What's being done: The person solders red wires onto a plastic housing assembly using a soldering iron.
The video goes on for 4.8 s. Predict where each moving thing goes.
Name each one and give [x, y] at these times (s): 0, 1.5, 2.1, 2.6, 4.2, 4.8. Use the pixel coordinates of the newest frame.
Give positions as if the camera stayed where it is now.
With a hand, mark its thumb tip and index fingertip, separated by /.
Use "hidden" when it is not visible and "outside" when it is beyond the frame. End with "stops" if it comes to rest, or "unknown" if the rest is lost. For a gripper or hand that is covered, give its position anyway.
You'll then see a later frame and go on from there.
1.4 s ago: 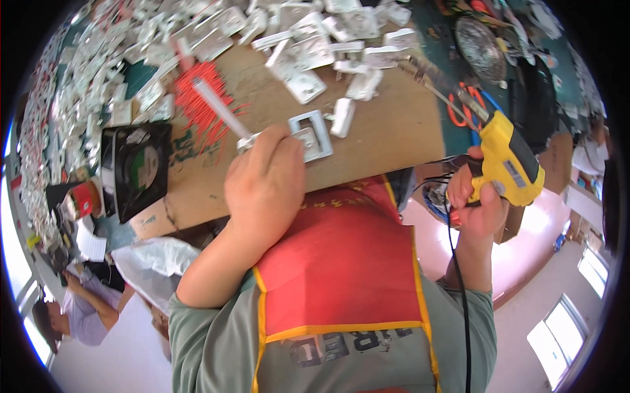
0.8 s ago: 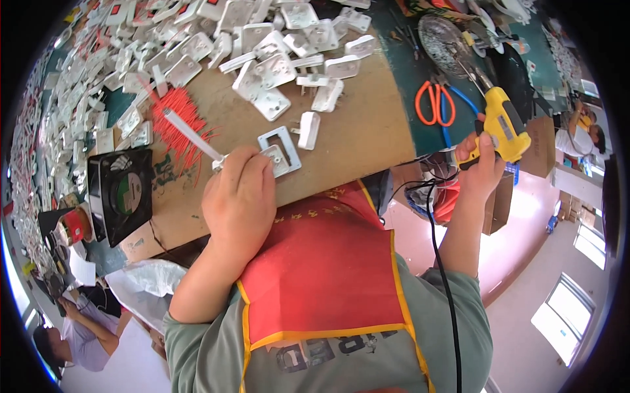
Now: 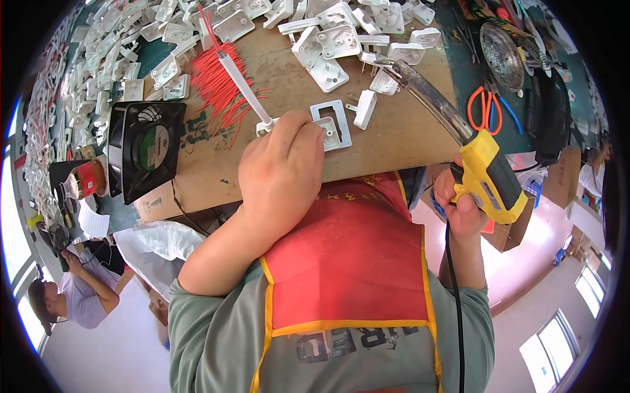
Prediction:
yellow soldering gun: [479, 165] [445, 181] [416, 175] [415, 174] [425, 174] [430, 171]
white switch housing with tube: [266, 121] [278, 121] stops
left hand: [316, 139]/[315, 133] [278, 151]/[274, 144] stops
right hand: [467, 204]/[456, 148] [432, 229]/[419, 189] [411, 223]/[404, 185] [411, 223]/[403, 187] [417, 223]/[407, 184] [425, 225]/[412, 175]

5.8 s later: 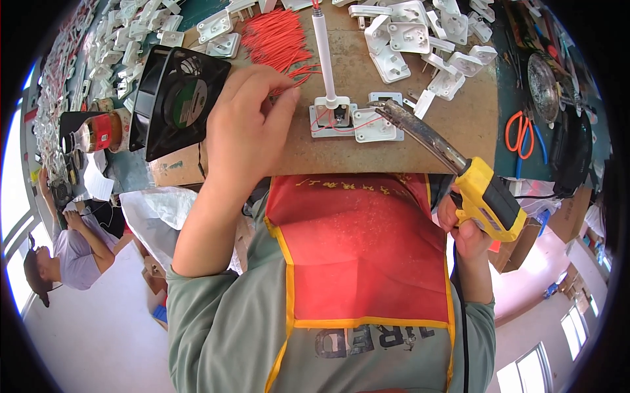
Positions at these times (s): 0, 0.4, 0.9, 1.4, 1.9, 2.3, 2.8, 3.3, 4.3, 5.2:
yellow soldering gun: [477, 183] [478, 185] [475, 184] [474, 184] [457, 187] [450, 185] [447, 182] [457, 184] [491, 187] [496, 193]
short red wire: hidden hidden hidden [292, 89] [338, 127] [339, 123] [340, 123] [341, 123] [339, 125] [367, 133]
left hand: [295, 96]/[290, 88] [294, 80]/[289, 79] [291, 95]/[282, 95] [284, 100]/[278, 91] [320, 138]/[319, 130] [324, 134]/[325, 129] [325, 135]/[325, 130] [324, 134]/[325, 130] [326, 139]/[324, 130] [353, 138]/[353, 130]
right hand: [466, 232]/[454, 180] [464, 235]/[456, 182] [460, 234]/[454, 187] [459, 233]/[454, 186] [445, 230]/[441, 191] [439, 228]/[435, 194] [436, 224]/[433, 191] [443, 228]/[439, 191] [477, 249]/[467, 173] [481, 250]/[471, 181]

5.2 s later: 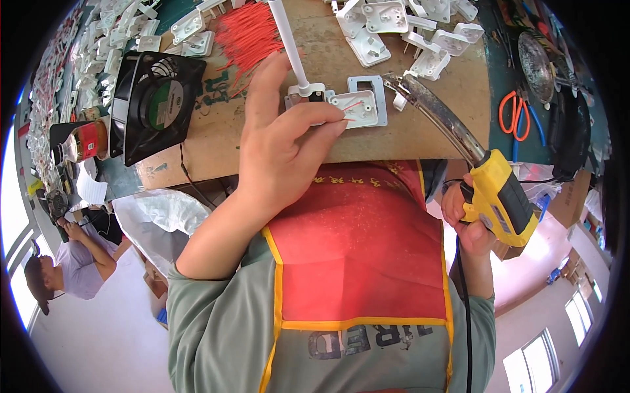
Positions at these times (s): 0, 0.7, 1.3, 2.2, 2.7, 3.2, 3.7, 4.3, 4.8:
yellow soldering gun: [491, 178] [471, 195] [471, 195] [469, 195] [470, 193] [469, 193] [471, 197] [498, 193] [559, 149]
short red wire: [346, 120] [360, 115] [361, 115] [362, 115] [361, 115] [362, 116] [362, 117] [363, 116] [350, 119]
left hand: [333, 126]/[331, 118] [346, 119]/[341, 114] [345, 117]/[341, 113] [346, 117]/[341, 113] [346, 117]/[341, 114] [346, 117]/[341, 114] [346, 118]/[341, 115] [345, 118]/[341, 114] [337, 124]/[330, 121]
right hand: [478, 240]/[464, 166] [460, 241]/[454, 222] [458, 244]/[452, 207] [456, 242]/[453, 208] [455, 242]/[452, 205] [455, 237]/[452, 221] [457, 243]/[453, 221] [483, 242]/[474, 197] [543, 164]/[544, 145]

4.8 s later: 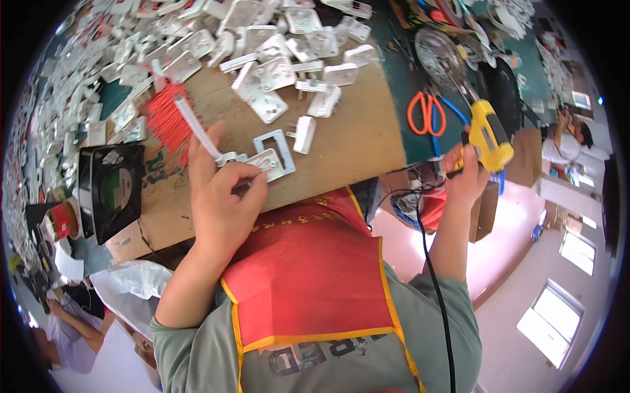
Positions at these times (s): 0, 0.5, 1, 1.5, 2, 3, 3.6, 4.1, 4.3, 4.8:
yellow soldering gun: [483, 126] [429, 124] [421, 115] [424, 113] [422, 114] [414, 111] [415, 111] [416, 113] [414, 114] [411, 111]
white switch housing with tube: [219, 157] [224, 154] [155, 239] hidden hidden hidden hidden hidden hidden hidden
white square plug base: [265, 165] [265, 165] [193, 233] hidden hidden hidden hidden hidden hidden hidden
short red wire: [268, 171] [259, 173] [197, 237] hidden hidden hidden hidden hidden hidden hidden
left hand: [258, 178]/[251, 177] [261, 183]/[250, 154] [205, 228]/[172, 217] [169, 305]/[159, 307] [145, 224]/[130, 212] [245, 168]/[239, 158] [265, 184]/[256, 149] [24, 145]/[51, 156] unknown
right hand: [469, 147]/[468, 129] [427, 165]/[400, 128] [426, 151]/[395, 118] [426, 149]/[395, 116] [427, 149]/[395, 117] [417, 149]/[385, 118] [418, 152]/[387, 121] [419, 148]/[388, 119] [420, 149]/[389, 120] [415, 146]/[387, 118]

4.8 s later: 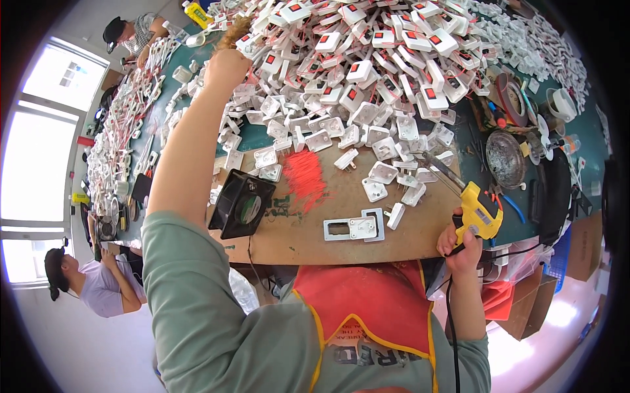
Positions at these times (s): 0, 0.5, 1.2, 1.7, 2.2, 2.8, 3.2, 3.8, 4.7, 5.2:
white switch housing with tube: hidden hidden hidden hidden hidden hidden hidden [251, 81] [334, 242] [330, 222]
left hand: [247, 64]/[242, 64] [248, 63]/[245, 60] [252, 42]/[251, 43] [255, 49]/[251, 48] [280, 25]/[273, 11] [282, 11]/[281, 6] [293, 19]/[291, 16] [240, 102]/[233, 96] [357, 203]/[353, 190] [325, 183]/[320, 163]

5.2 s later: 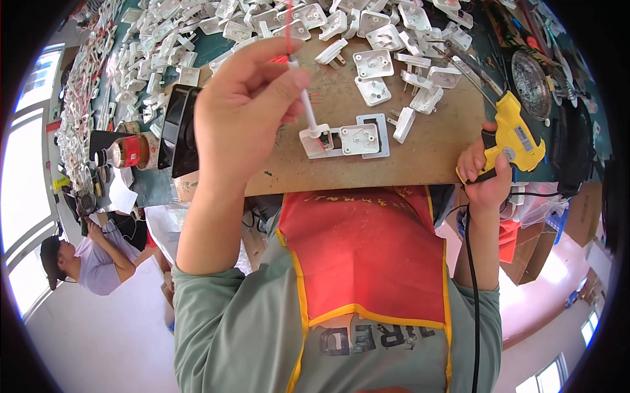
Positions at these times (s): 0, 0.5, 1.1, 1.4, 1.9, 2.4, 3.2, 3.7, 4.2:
yellow soldering gun: [510, 125] [513, 124] [512, 121] [512, 123] [511, 122] [511, 122] [510, 126] [479, 176] [472, 175]
white switch housing with tube: [313, 130] [318, 126] [321, 128] [323, 126] [322, 125] [321, 123] [318, 115] [322, 120] hidden
left hand: [301, 74]/[292, 47] [310, 51]/[306, 41] [309, 166]/[322, 152] [314, 161]/[323, 152] [308, 157]/[322, 146] [307, 159]/[319, 146] [348, 147]/[344, 141] [352, 142]/[349, 138] unknown

